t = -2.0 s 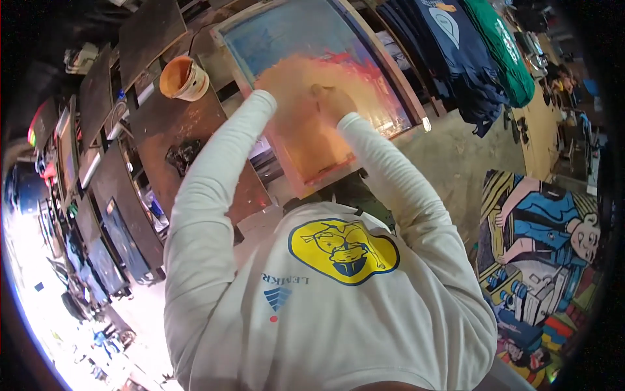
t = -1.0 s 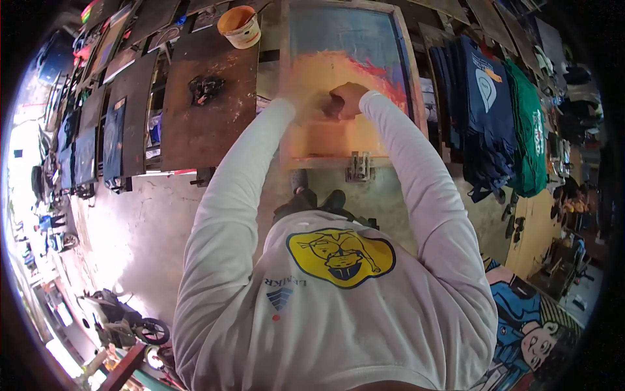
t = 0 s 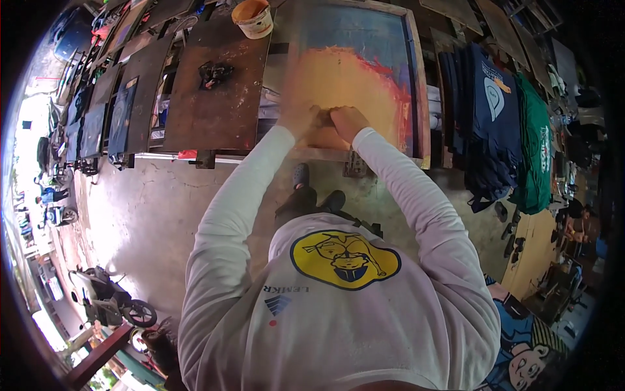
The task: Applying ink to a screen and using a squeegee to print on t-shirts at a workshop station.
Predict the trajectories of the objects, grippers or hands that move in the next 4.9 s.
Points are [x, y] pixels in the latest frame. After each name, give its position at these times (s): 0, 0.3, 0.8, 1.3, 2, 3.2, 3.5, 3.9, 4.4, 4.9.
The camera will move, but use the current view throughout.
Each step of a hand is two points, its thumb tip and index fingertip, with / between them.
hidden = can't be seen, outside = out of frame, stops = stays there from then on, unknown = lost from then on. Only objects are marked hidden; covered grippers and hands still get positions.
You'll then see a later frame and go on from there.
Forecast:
ink-covered wooden squeegee: [323, 125] [321, 131] [325, 129] [331, 95] [333, 83] [329, 92] [327, 130] [330, 81] [329, 119] [330, 86]
left hand: [310, 120]/[313, 111] [317, 133]/[318, 121] [317, 132]/[323, 122] [323, 91]/[326, 80] [320, 79]/[321, 74] [319, 96]/[321, 90] [314, 131]/[316, 119] [323, 81]/[321, 73] [323, 120]/[322, 110] [321, 86]/[318, 80]
right hand: [332, 126]/[337, 120] [328, 136]/[336, 131] [327, 135]/[337, 127] [344, 101]/[342, 84] [345, 87]/[342, 83] [338, 101]/[343, 98] [336, 126]/[337, 121] [339, 85]/[340, 81] [337, 121]/[341, 118] [336, 92]/[340, 86]

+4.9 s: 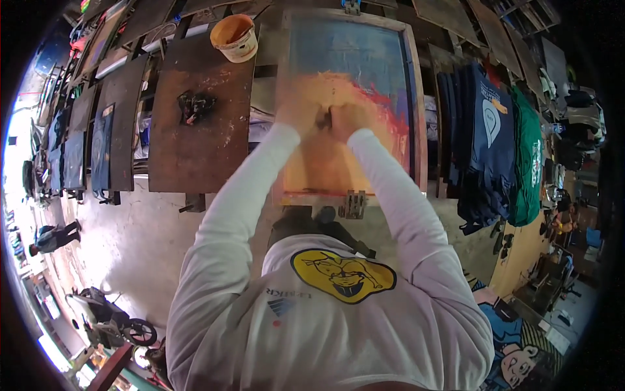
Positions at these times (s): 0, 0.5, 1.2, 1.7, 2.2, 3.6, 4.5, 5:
ink-covered wooden squeegee: [323, 119] [325, 88] [326, 113] [324, 134] [324, 136] [301, 143] [320, 152] [319, 157]
left hand: [314, 120]/[311, 112] [320, 88]/[315, 81] [322, 118]/[319, 107] [314, 139]/[313, 123] [326, 157]/[320, 151] [315, 157]/[304, 150] [346, 167]/[329, 155] [336, 171]/[323, 152]
right hand: [331, 127]/[335, 119] [330, 91]/[336, 87] [336, 117]/[335, 111] [334, 137]/[336, 128] [329, 135]/[322, 135] [305, 139]/[296, 135] [326, 143]/[321, 141] [328, 148]/[323, 147]

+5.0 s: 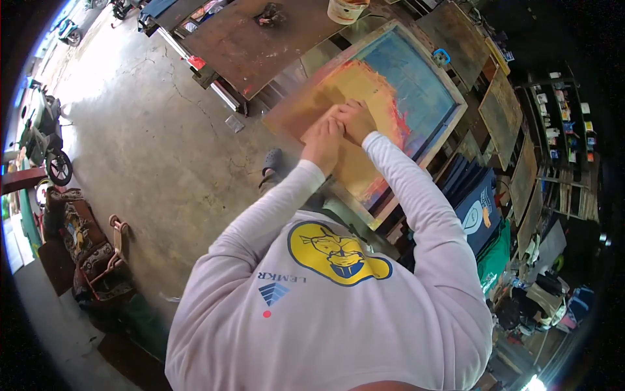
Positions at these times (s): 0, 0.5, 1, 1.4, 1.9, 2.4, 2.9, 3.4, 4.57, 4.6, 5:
ink-covered wooden squeegee: [326, 121] [327, 126] [333, 127] [329, 129] [326, 132] [356, 104] [333, 124] [310, 145] [350, 133] [337, 130] [334, 130]
left hand: [329, 141]/[333, 119] [318, 126]/[338, 114] [321, 125]/[337, 115] [324, 120]/[336, 113] [321, 123]/[335, 112] [349, 92]/[357, 86] [317, 114]/[331, 109] [302, 132]/[314, 126] [359, 128]/[366, 125] [353, 129]/[361, 126] [348, 122]/[355, 125]
right hand: [338, 122]/[335, 118] [330, 134]/[339, 128] [332, 139]/[345, 129] [329, 137]/[345, 127] [329, 140]/[342, 125] [360, 114]/[365, 110] [343, 134]/[345, 132] [322, 154]/[327, 151] [346, 143]/[352, 146] [336, 143]/[342, 146] [335, 145]/[344, 140]

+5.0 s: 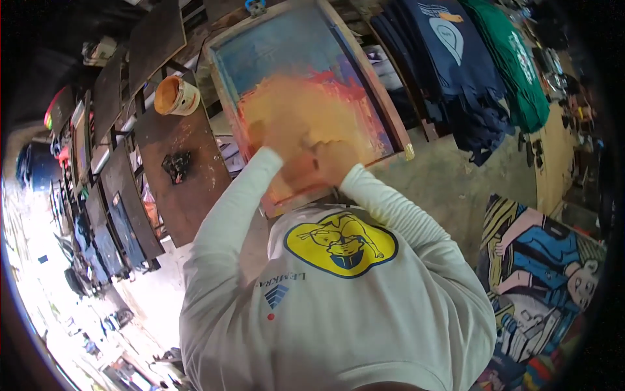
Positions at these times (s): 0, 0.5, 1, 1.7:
ink-covered wooden squeegee: [301, 156] [278, 162] [317, 133] [287, 136]
left hand: [298, 138]/[304, 133] [280, 149]/[283, 145] [315, 121]/[322, 121] [272, 134]/[279, 123]
right hand: [316, 162]/[314, 150] [284, 173]/[284, 164] [320, 148]/[322, 140] [299, 136]/[300, 130]

